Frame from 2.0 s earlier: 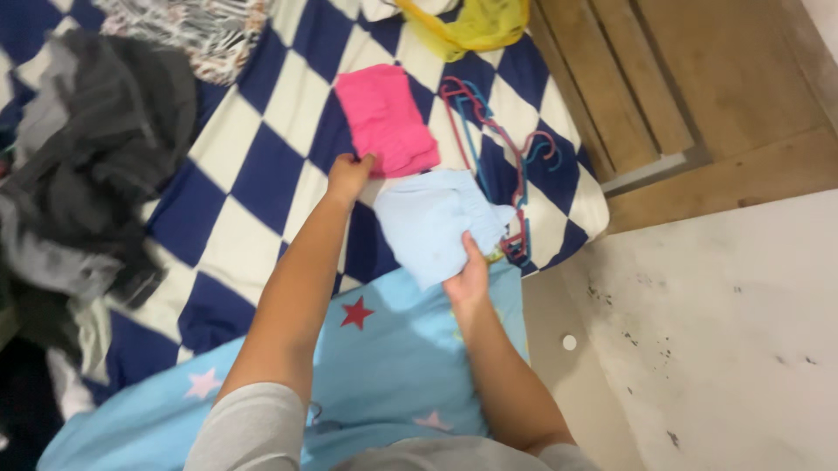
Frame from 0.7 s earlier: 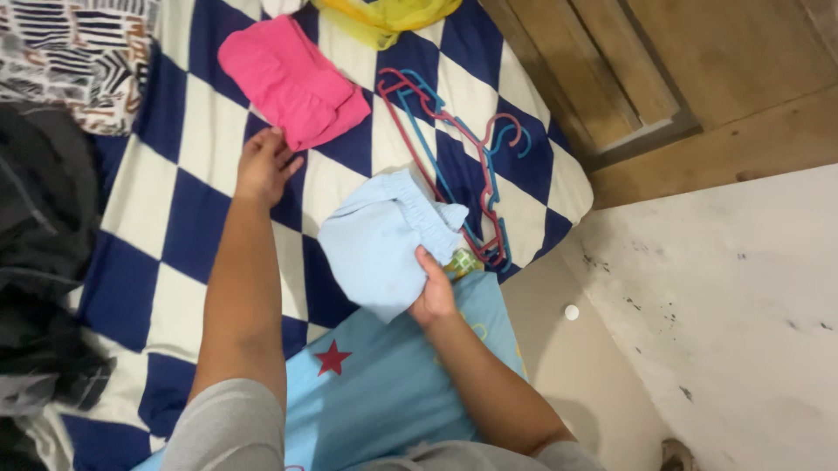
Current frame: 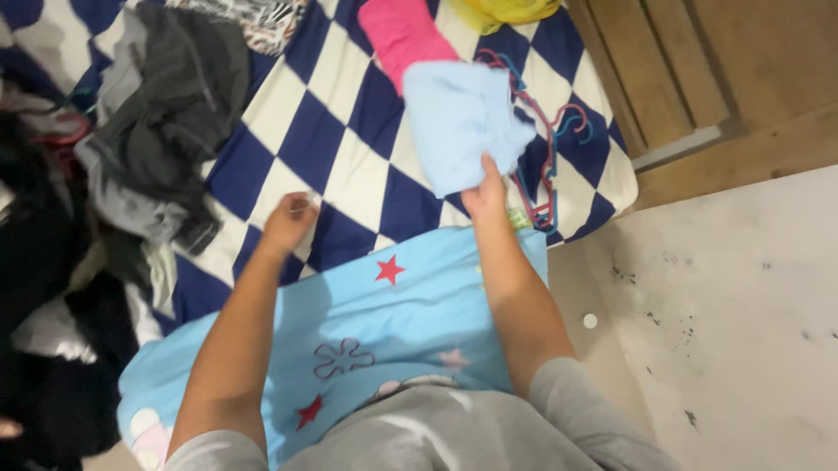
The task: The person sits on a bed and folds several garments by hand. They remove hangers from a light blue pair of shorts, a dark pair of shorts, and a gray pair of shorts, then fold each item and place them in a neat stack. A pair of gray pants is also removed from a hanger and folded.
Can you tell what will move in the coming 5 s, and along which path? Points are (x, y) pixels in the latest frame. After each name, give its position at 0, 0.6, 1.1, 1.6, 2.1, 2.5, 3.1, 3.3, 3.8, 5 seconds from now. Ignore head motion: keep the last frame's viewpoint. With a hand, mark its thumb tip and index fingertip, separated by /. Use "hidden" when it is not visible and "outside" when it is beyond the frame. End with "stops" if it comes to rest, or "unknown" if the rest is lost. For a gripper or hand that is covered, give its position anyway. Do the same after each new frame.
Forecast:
light blue shorts: (462, 124) (415, 149) stops
dark gray shorts: (177, 118) (177, 118) (177, 118) (262, 184) (293, 162) (310, 154) (246, 208) (207, 195) (227, 196) (273, 219)
red plastic hanger: hidden hidden hidden hidden (194, 205) (194, 205) (223, 250) (178, 217) (170, 232) (241, 169)
left hand: (314, 211)/(301, 199) (170, 259)/(173, 253) (177, 251)/(178, 242) (188, 254)/(209, 241) (322, 295)/(323, 278) (283, 278)/(277, 257) (200, 228)/(149, 204) (124, 176)/(38, 154) (91, 104)/(73, 91) (199, 171)/(193, 163)
right hand: (483, 157)/(479, 146) (341, 193)/(346, 179) (140, 178)/(140, 169) (354, 246)/(341, 241) (308, 251)/(321, 215) (296, 241)/(280, 202) (293, 292)/(287, 276) (225, 260)/(214, 214) (190, 253)/(190, 209) (349, 245)/(351, 252)

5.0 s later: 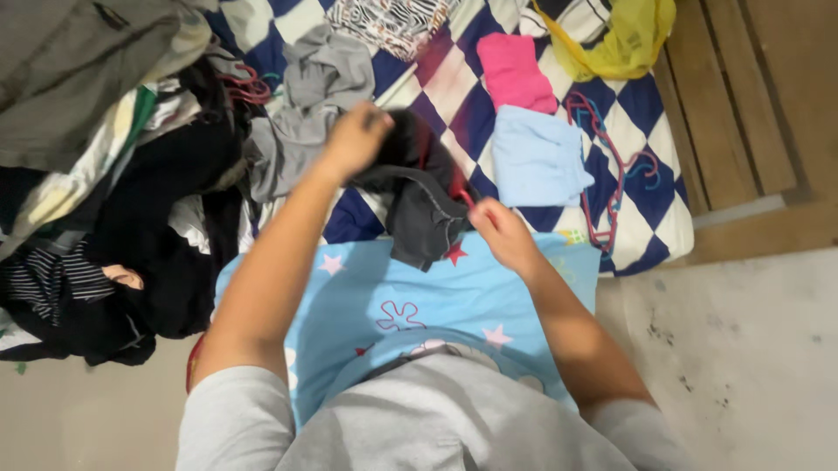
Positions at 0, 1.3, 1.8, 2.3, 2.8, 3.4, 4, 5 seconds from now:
dark gray shorts: (412, 186) (403, 185) (431, 217) (424, 218) (405, 196) (421, 211) (443, 234) (378, 162)
red plastic hanger: (439, 124) (452, 135) (660, 148) (641, 165) (577, 168) stops
left hand: (386, 127)/(378, 121) (437, 190)/(441, 202) (420, 207)/(413, 197) (414, 195)/(406, 178) (376, 174)/(366, 154) (385, 209)/(415, 199) (365, 203)/(399, 200) (281, 203)/(263, 154)
right hand: (484, 215)/(483, 221) (455, 226)/(450, 218) (635, 209)/(635, 208) (615, 212)/(637, 206) (427, 209)/(429, 190) (451, 200)/(429, 187) (432, 207)/(409, 206) (481, 188)/(495, 180)

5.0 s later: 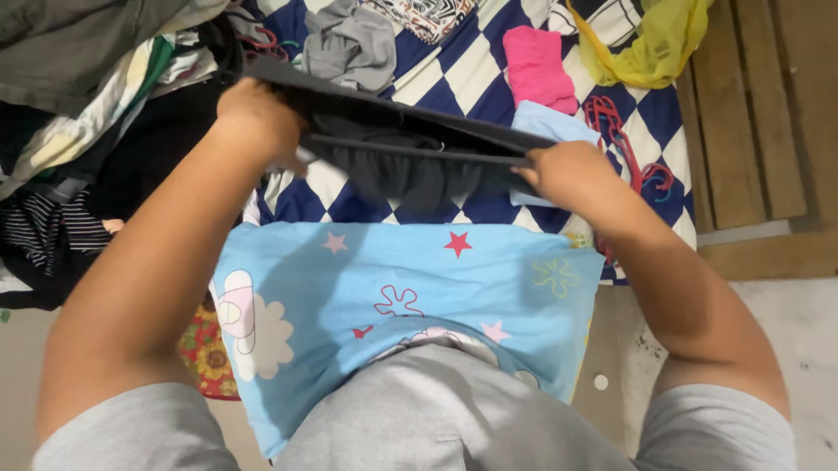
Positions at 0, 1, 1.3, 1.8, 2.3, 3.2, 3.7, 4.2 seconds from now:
dark gray shorts: (406, 147) (412, 96) (460, 146) (445, 150) (425, 201) (459, 123) (404, 149) (509, 47)
left hand: (304, 176)/(291, 124) (334, 123)/(314, 101) (302, 124)/(303, 109) (337, 143)/(346, 127) (434, 146)/(423, 126) (302, 76)/(279, 67) (312, 50)/(297, 50) unknown
right hand: (507, 185)/(521, 180) (538, 139)/(527, 122) (620, 93)/(602, 83) (583, 121)/(559, 105) (516, 156)/(499, 136) (616, 99)/(624, 92) (578, 136)/(598, 128) (595, 67)/(620, 47)

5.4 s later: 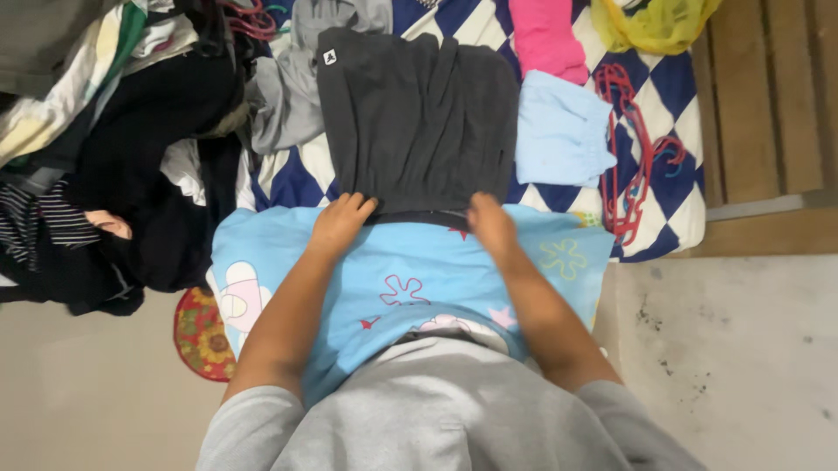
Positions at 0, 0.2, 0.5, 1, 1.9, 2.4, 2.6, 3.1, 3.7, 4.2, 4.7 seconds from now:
dark gray shorts: (416, 128) (419, 131) (420, 132) (486, 54) (456, 87) (439, 130) (425, 153) (429, 91) (453, 147) outside (440, 147)
left hand: (358, 220)/(371, 206) (359, 219)/(365, 207) (361, 219)/(369, 202) (304, 8)/outside outside (477, 58)/outside (465, 53)/outside (433, 79)/(418, 22) (421, 69)/(400, 37) outside (392, 215)/(402, 202)
right hand: (470, 214)/(476, 207) (492, 226)/(492, 216) (478, 232)/(472, 210) (664, 34)/(684, 13) outside (491, 66)/outside (471, 110)/(494, 7) (488, 113)/(522, 70) (504, 89)/(547, 52) outside (454, 234)/(442, 220)

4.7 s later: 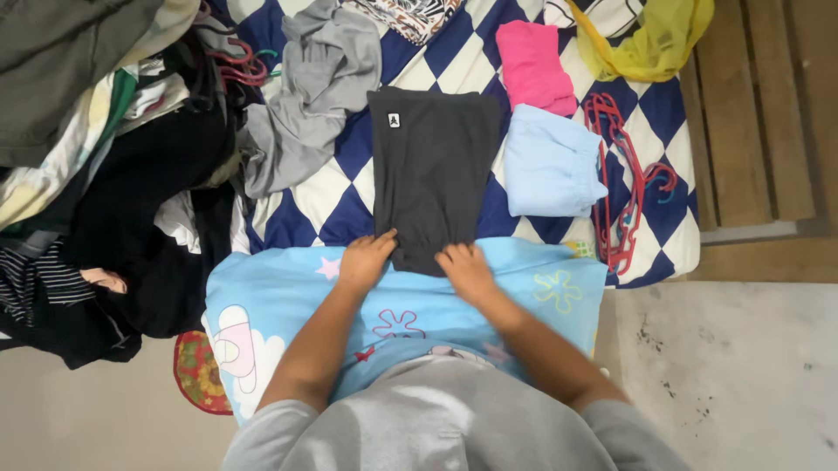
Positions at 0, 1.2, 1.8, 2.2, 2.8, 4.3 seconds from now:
dark gray shorts: (431, 177) (438, 169) (423, 167) (419, 173) (411, 164) (416, 174)
left hand: (385, 245)/(395, 232) (400, 127)/(393, 118) (382, 129)/(363, 115) (375, 145)/(350, 131) (484, 147)/(484, 144) (458, 220)/(468, 189)
right hand: (448, 262)/(436, 249) (442, 262)/(434, 233) (442, 260)/(432, 233) (438, 268)/(426, 244) (431, 277)/(418, 254) (446, 267)/(431, 249)

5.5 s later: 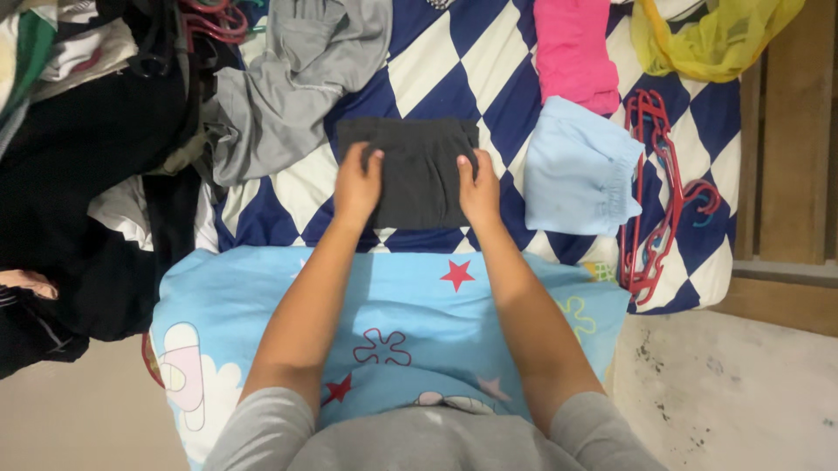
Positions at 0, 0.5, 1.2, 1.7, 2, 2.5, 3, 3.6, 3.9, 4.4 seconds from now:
dark gray shorts: (412, 171) (406, 170) (403, 168) (408, 158) (420, 173) (562, 167) (557, 197) (591, 168) (571, 166) (592, 160)
left hand: (377, 152)/(366, 143) (366, 185)/(344, 180) (417, 182)/(416, 138) (372, 150)/(343, 140) (389, 168)/(391, 162) (530, 80)/(540, 93) (524, 171)/(523, 166) (570, 130)/(564, 125) (538, 170)/(529, 155) (452, 195)/(451, 185)
right hand: (460, 157)/(471, 150) (452, 174)/(467, 166) (411, 170)/(415, 131) (454, 139)/(473, 142) (466, 170)/(453, 171) (610, 228)/(595, 208) (575, 235)/(570, 221) (596, 219)/(584, 203) (586, 213)/(586, 205) (594, 217)/(584, 209)

